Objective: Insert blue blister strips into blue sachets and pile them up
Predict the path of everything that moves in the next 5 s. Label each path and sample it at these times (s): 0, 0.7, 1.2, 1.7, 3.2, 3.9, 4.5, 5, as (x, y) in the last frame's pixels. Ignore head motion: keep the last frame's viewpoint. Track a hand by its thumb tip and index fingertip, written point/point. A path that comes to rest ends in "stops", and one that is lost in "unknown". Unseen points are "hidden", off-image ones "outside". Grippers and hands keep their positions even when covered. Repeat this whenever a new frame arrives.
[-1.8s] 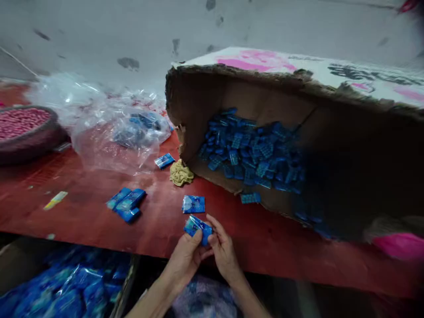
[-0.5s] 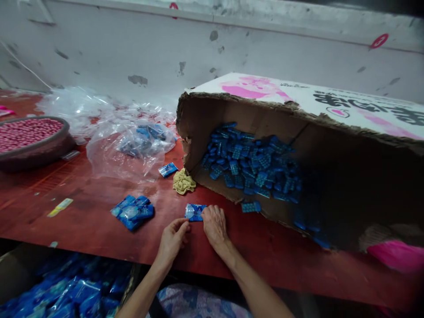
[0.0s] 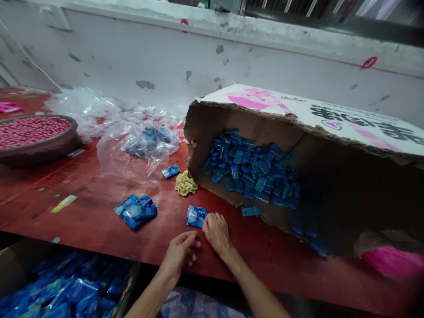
blue sachet: (197, 217) (198, 231) (199, 231) (203, 236) (203, 236) (200, 233) stops
blue blister strip: (250, 211) (250, 211) (250, 211) (250, 211) (250, 211) (240, 220) (222, 232) (220, 234)
left hand: (197, 233)/(197, 235) (201, 229)/(198, 235) (204, 230)/(202, 232) (207, 233)/(206, 234) (201, 230)/(201, 239) (197, 231)/(199, 239) (196, 227)/(198, 236) (196, 226)/(197, 235)
right hand: (209, 220)/(207, 224) (204, 226)/(202, 234) (206, 228)/(203, 236) (209, 233)/(208, 235) (210, 227)/(210, 223) (243, 225)/(242, 216) (223, 238)/(224, 227) (220, 240)/(221, 228)

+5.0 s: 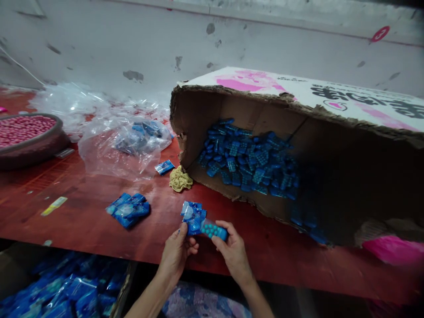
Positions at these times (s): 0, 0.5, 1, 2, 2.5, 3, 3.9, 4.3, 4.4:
blue sachet: (192, 227) (190, 227) (190, 227) (199, 234) (200, 236) (200, 235) (199, 241) (199, 236) (199, 234)
blue blister strip: (214, 231) (211, 232) (211, 234) (202, 247) hidden hidden hidden hidden hidden
left hand: (189, 224)/(191, 232) (188, 223)/(189, 230) (187, 223)/(189, 229) (198, 234)/(206, 232) (201, 241)/(208, 240) (203, 236)/(208, 236) stops
right hand: (214, 236)/(215, 224) (212, 238)/(213, 226) (209, 240)/(209, 227) (200, 271)/(206, 216) (211, 264)/(206, 214) (212, 249)/(208, 215) (209, 258)/(205, 217) (211, 250)/(207, 216) (210, 249)/(207, 216)

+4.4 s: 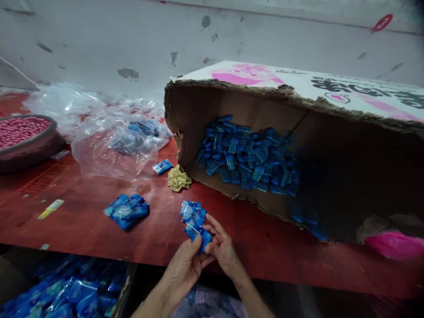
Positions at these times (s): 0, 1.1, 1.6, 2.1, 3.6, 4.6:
blue sachet: (198, 234) (148, 209) stops
bunch of blue blister strips: hidden hidden hidden (278, 198) (283, 229) (271, 229)
left hand: (202, 235)/(208, 234) (181, 223)/(181, 219) unknown
right hand: (209, 250)/(207, 216) (196, 222)/(194, 208) (205, 175)/(202, 168) (245, 189)/(242, 180) (264, 206)/(255, 198) (235, 233)/(226, 222)

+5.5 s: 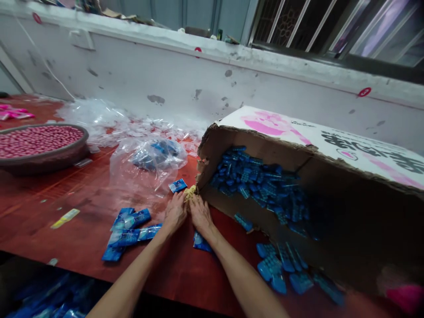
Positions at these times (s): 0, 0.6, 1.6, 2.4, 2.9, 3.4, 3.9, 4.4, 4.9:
blue sachet: hidden (205, 237) (206, 249) (210, 250) (209, 250) (210, 248) (211, 249) (205, 247) (199, 244)
blue blister strip: (244, 223) (244, 223) (244, 223) (244, 223) (244, 223) (244, 223) (244, 219) (234, 221) (228, 243)
left hand: (186, 200)/(189, 193) (193, 258)/(194, 251) (212, 248)/(210, 253) (215, 250)/(212, 246) (213, 246)/(213, 247) (214, 244)/(213, 244) (210, 246)/(207, 255) (200, 247)/(200, 254) (197, 244)/(198, 249)
right hand: (191, 206)/(187, 196) (214, 240)/(210, 237) (216, 248)/(212, 254) (216, 247)/(214, 251) (216, 244)/(213, 251) (219, 243)/(219, 232) (236, 230)/(233, 223) (234, 225)/(237, 216) (234, 246)/(231, 235)

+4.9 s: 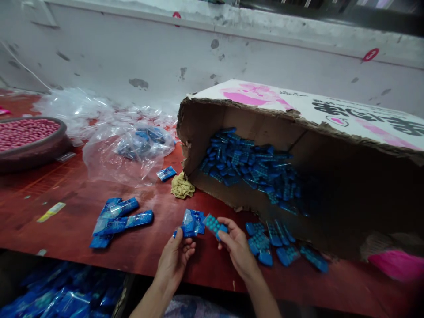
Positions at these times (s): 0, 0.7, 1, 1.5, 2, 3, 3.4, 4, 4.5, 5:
blue sachet: (186, 230) (185, 229) (186, 229) (187, 228) (192, 232) (199, 244) stops
blue blister strip: (215, 226) (210, 233) (207, 236) (204, 237) (206, 240) hidden hidden hidden hidden hidden
left hand: (184, 230)/(185, 234) (184, 228)/(184, 230) (186, 229)/(185, 230) (185, 227)/(183, 226) (192, 229)/(191, 228) (199, 244)/(204, 244) (199, 240)/(206, 238) (198, 242)/(206, 237) (199, 240)/(205, 239) (201, 240)/(207, 238)
right hand: (219, 229)/(218, 218) (216, 238)/(211, 227) (213, 243)/(209, 233) (213, 243)/(205, 237) (207, 246)/(206, 233) (212, 262)/(207, 224) (213, 250)/(210, 222) (210, 257)/(209, 222) (213, 250)/(210, 222) (209, 242)/(208, 223)

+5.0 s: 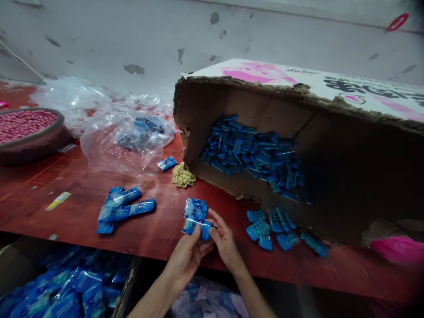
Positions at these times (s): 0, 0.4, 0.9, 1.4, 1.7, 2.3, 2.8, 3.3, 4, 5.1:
blue sachet: (197, 229) (192, 227) (196, 228) (195, 226) (196, 231) (197, 234) (195, 230) (139, 199) stops
blue sachet: hidden hidden hidden hidden hidden hidden hidden hidden (194, 210) (195, 224)
left hand: (202, 227)/(208, 225) (199, 225)/(206, 222) (186, 219)/(188, 216) (193, 222)/(196, 221) (193, 226)/(198, 223) (197, 232)/(205, 226) (199, 230)/(205, 227) (134, 215)/(149, 210) (185, 223)/(187, 222) (199, 225)/(198, 222)
right hand: (209, 229)/(209, 211) (203, 231)/(204, 216) (202, 233)/(204, 221) (200, 238)/(204, 222) (200, 243)/(209, 215) (206, 250)/(206, 213) (206, 239)/(207, 215) (200, 215)/(198, 209) (202, 212)/(201, 213) (200, 221)/(196, 224)

